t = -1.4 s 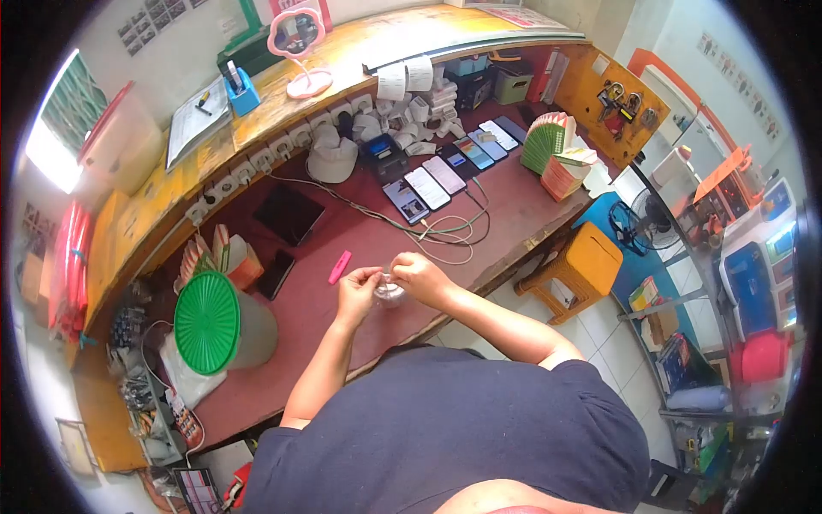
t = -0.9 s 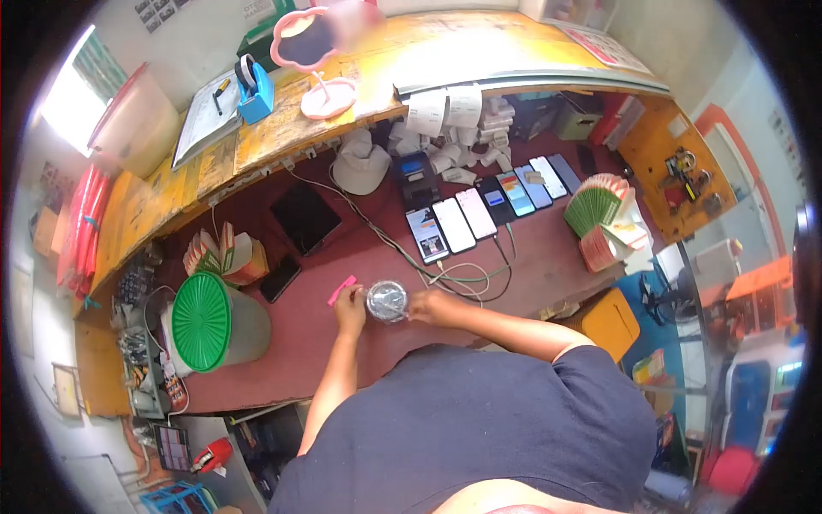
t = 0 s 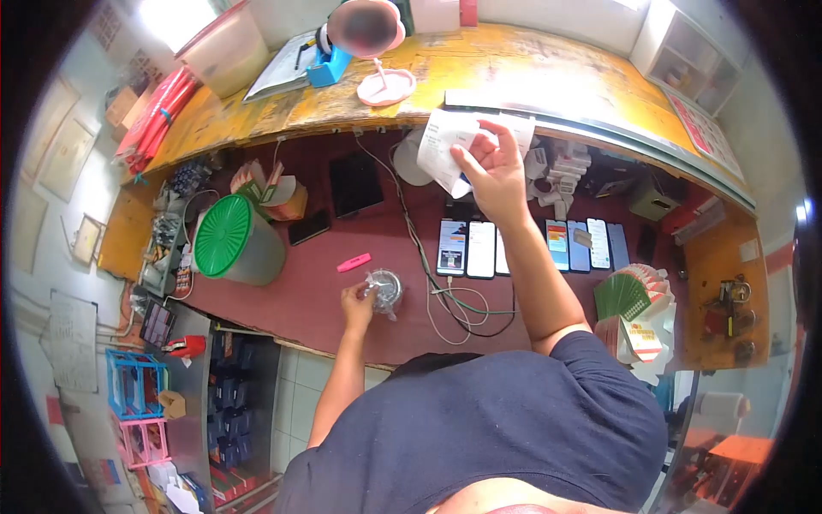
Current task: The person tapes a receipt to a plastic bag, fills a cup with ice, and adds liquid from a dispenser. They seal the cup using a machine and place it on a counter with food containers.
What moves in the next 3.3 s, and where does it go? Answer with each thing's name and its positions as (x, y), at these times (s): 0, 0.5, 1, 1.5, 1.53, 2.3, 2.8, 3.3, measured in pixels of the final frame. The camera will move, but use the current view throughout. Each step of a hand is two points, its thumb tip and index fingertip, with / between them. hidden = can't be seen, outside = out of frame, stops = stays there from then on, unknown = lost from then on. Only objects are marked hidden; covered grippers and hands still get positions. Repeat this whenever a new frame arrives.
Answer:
clear plastic cup in a plastic bag: (383, 290) (385, 289) (384, 290) (385, 289) (385, 289) (387, 323) (310, 360) (201, 430)
white paper receipt: (447, 148) (530, 17) outside hidden hidden hidden hidden hidden
left hand: (374, 287)/(363, 283) (378, 288)/(373, 284) (371, 288)/(369, 287) (374, 286)/(373, 287) (373, 286)/(374, 288) (367, 317)/(375, 322) (288, 359)/(292, 363) (190, 430)/(197, 426)
right hand: (456, 150)/(472, 124) (548, 6)/(554, 2) outside (494, 24)/(485, 6) (491, 26)/(482, 7) (389, 327)/(392, 322) (310, 359)/(318, 356) (184, 409)/(191, 415)

